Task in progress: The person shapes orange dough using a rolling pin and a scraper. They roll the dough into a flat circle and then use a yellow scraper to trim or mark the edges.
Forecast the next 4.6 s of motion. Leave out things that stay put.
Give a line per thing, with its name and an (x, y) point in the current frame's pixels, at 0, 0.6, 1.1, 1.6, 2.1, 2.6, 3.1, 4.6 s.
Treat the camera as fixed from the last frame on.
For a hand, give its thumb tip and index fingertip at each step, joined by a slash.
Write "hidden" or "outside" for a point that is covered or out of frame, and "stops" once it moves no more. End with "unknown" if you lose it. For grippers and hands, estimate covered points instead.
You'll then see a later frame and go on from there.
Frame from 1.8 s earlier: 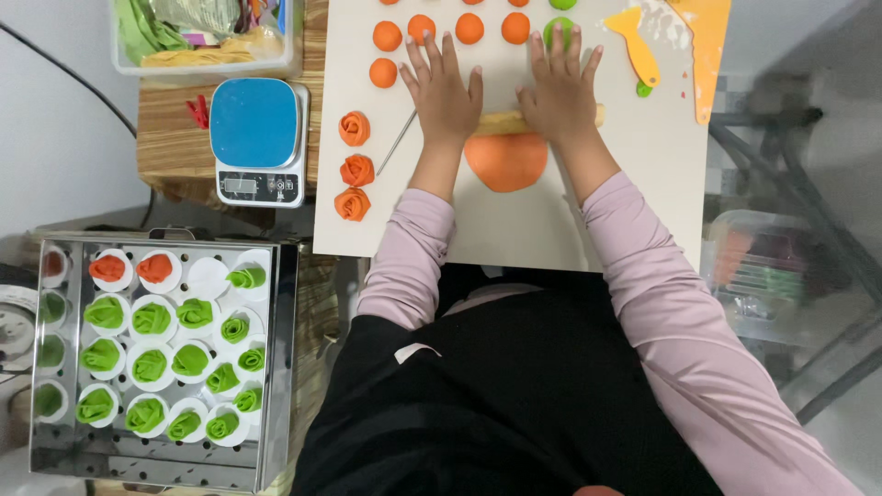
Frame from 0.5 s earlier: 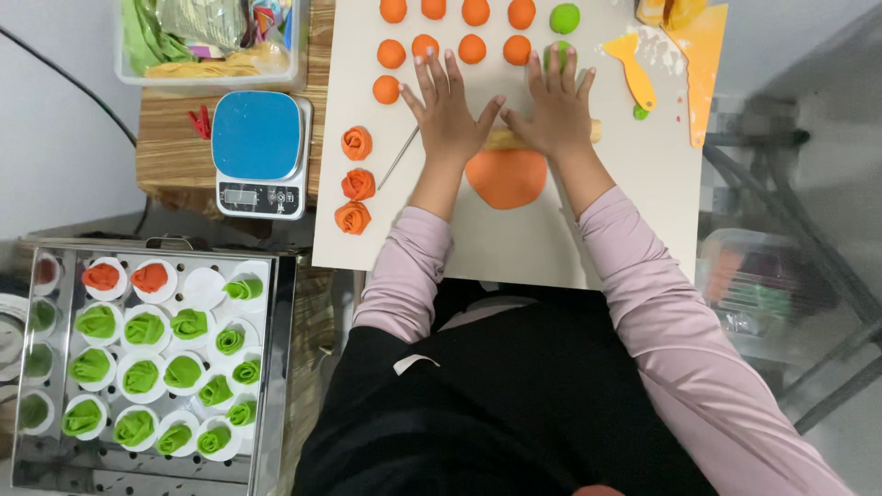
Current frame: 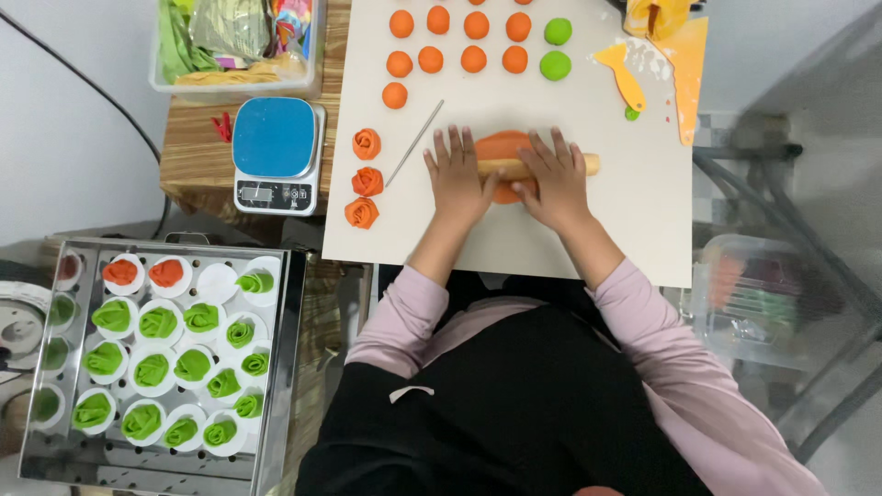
wooden rolling pin: (521, 168) (557, 180) (572, 183) (579, 180) (599, 173) (544, 175) (535, 174) (530, 152)
flat orange dough disc: (507, 165) (511, 177) (513, 173) (514, 173) (537, 178) (523, 172) (518, 162) (517, 160)
left hand: (500, 175)/(466, 131) (467, 158)/(463, 137) (506, 148)/(500, 139) (512, 142)/(505, 141) (541, 154)/(540, 155) (457, 158)/(433, 130) (490, 156)/(471, 127) (493, 130)/(464, 101)
right hand: (514, 187)/(520, 152) (562, 192)/(574, 176) (570, 194)/(589, 175) (577, 193)/(599, 172) (593, 190)/(616, 167) (561, 189)/(558, 166) (528, 181)/(534, 147) (518, 136)/(537, 111)

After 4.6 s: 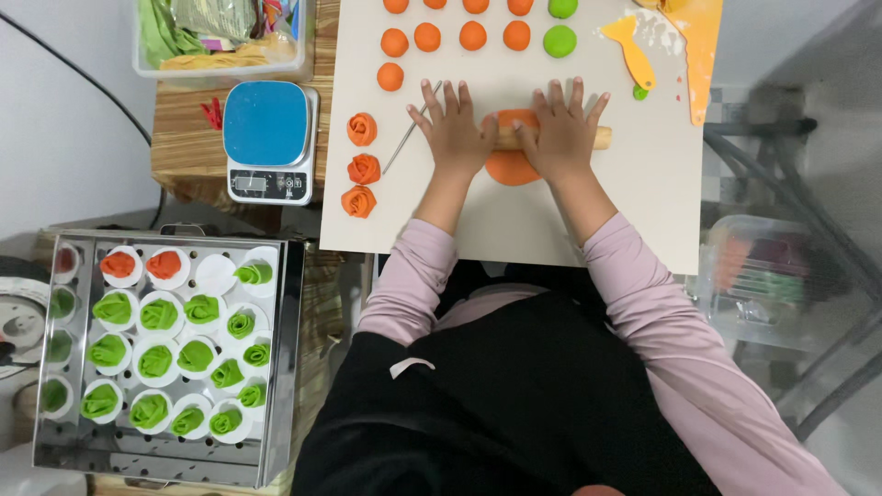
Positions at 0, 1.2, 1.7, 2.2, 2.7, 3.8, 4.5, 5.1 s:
wooden rolling pin: (531, 138) (531, 120) (529, 113) (529, 140) (549, 181) (614, 172) (531, 174) (520, 134)
flat orange dough disc: (517, 147) (519, 148) (518, 147) (516, 148) (520, 151) (540, 160) (511, 149) (511, 139)
left hand: (492, 115)/(460, 85) (509, 91)/(460, 47) (505, 75)/(459, 34) (501, 125)/(472, 94) (501, 128)/(485, 108) (546, 131)/(549, 130) (458, 146)/(437, 112) (507, 110)/(472, 64)
right hand: (518, 122)/(539, 93) (521, 93)/(546, 46) (514, 81)/(550, 26) (522, 127)/(544, 81) (553, 185)/(557, 166) (609, 173)/(634, 164) (544, 184)/(543, 162) (509, 127)/(525, 86)

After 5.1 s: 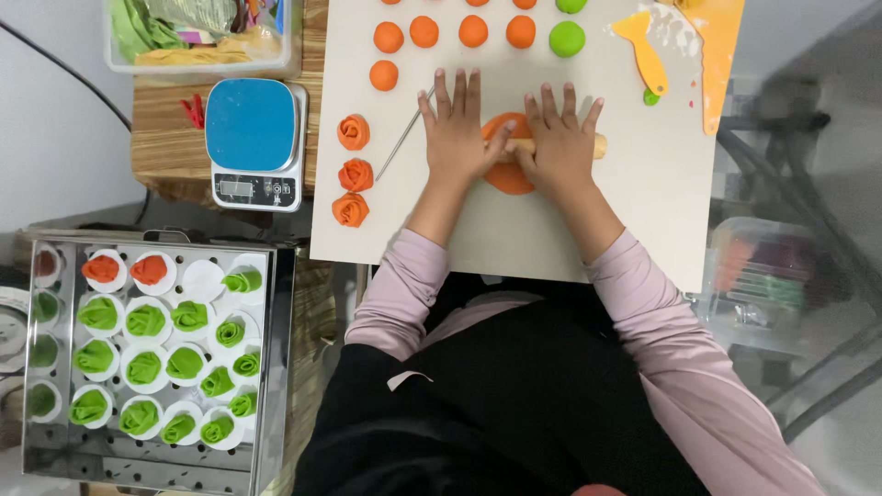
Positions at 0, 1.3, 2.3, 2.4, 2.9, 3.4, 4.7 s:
wooden rolling pin: (524, 149) (519, 119) (519, 159) (519, 163) (566, 187) (605, 194) (519, 166)
left hand: (511, 124)/(474, 73) (499, 60)/(453, 21) (507, 132)/(475, 108) (506, 141)/(483, 114) (498, 125)/(493, 115) (516, 138)/(511, 135) (487, 156)/(465, 118)
right hand: (512, 141)/(530, 96) (506, 79)/(537, 30) (513, 169)/(523, 122) (517, 182)/(524, 152) (573, 198)/(589, 183) (595, 201)/(621, 186) (521, 178)/(521, 144)

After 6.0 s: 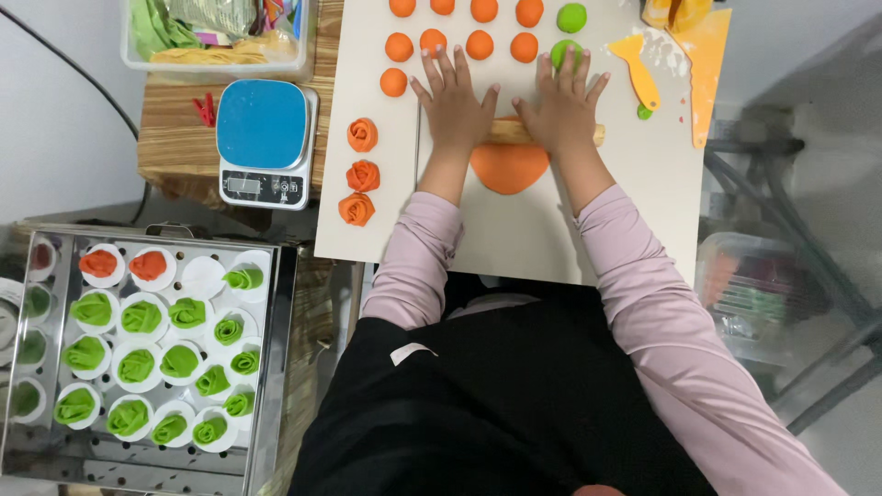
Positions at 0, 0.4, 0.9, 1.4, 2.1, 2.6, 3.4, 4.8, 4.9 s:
wooden rolling pin: (524, 132) (526, 162) (524, 168) (523, 123) (516, 116) (514, 118) (532, 184) (610, 102) (611, 103)
left hand: (496, 86)/(455, 49) (490, 141)/(466, 109) (495, 170)/(463, 131) (502, 84)/(459, 38) (494, 71)/(453, 26) (496, 73)/(457, 28) (466, 154)/(465, 140) (512, 133)/(509, 136) (524, 141)/(522, 139)
right hand: (515, 100)/(547, 53) (520, 153)/(541, 113) (512, 176)/(540, 128) (499, 84)/(542, 39) (500, 71)/(543, 22) (509, 76)/(543, 25) (540, 201)/(539, 171) (592, 157)/(622, 130) (593, 158)/(622, 131)

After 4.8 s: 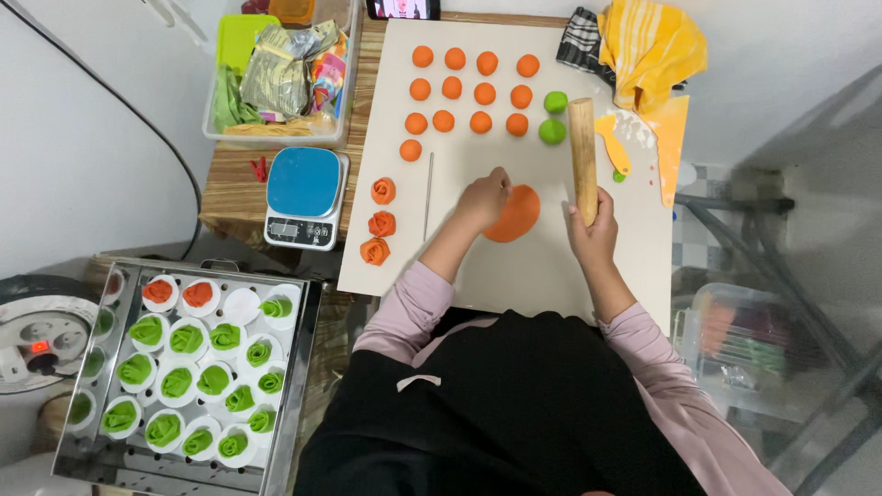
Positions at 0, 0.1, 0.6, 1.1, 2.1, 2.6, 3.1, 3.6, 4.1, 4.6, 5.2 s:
wooden rolling pin: (584, 165) (585, 166) (582, 168) (514, 225) (503, 180) (502, 185) (496, 211) (488, 189) (484, 170) (492, 202) (495, 207)
flat orange dough disc: (511, 214) (514, 214) (496, 209) (494, 204) (493, 196) stops
left hand: (505, 188)/(504, 190) (513, 194)/(513, 192) (480, 224)/(451, 192) (473, 213)/(448, 179) (470, 143)/(442, 113) (470, 155)/(446, 126) (475, 227)/(458, 203) (475, 178)/(448, 146) (471, 142)/(438, 109) (480, 214)/(456, 181) (489, 224)/(458, 185)
right hand: (572, 208)/(595, 187) (572, 208)/(595, 187) (572, 211)/(594, 190) (538, 240)/(534, 222) (527, 143)/(540, 110) (527, 156)/(531, 124) (504, 224)/(511, 200) (494, 176)/(503, 146) (490, 141)/(508, 99) (497, 210)/(511, 180) (499, 217)/(516, 180)

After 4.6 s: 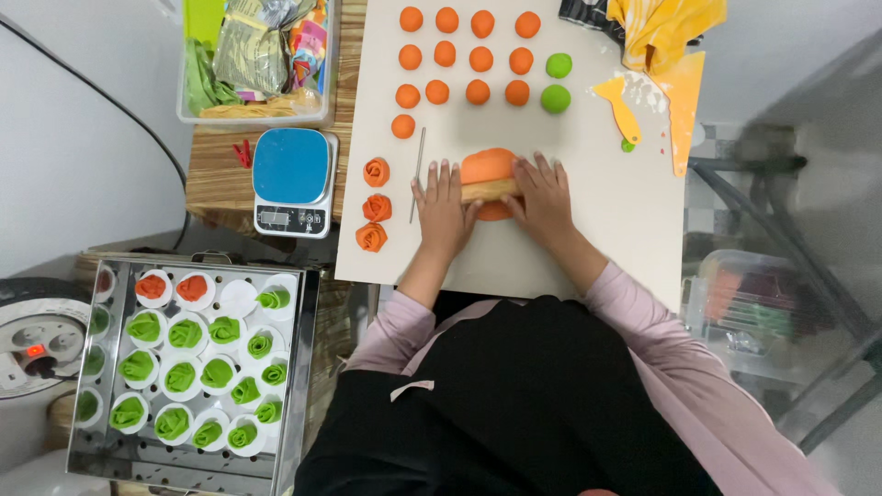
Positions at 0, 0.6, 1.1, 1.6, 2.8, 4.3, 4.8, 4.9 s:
wooden rolling pin: (495, 189) (498, 194) (491, 161) (488, 154) (492, 173) (601, 157) (625, 146) (629, 147)
flat orange dough disc: (492, 183) (494, 184) (496, 190) (493, 188) (494, 187) (501, 191) (508, 201) (516, 204)
left hand: (482, 202)/(456, 167) (492, 212)/(458, 172) (487, 141)/(446, 105) (485, 124)/(440, 90) (488, 166)/(451, 129) (491, 161)/(486, 160) (517, 180)/(512, 183) (521, 182)/(518, 187)
right hand: (501, 197)/(514, 164) (503, 204)/(519, 164) (495, 137)/(514, 93) (491, 122)/(514, 77) (493, 161)/(510, 128) (587, 188)/(607, 174) (601, 184)/(617, 175) (602, 184)/(619, 175)

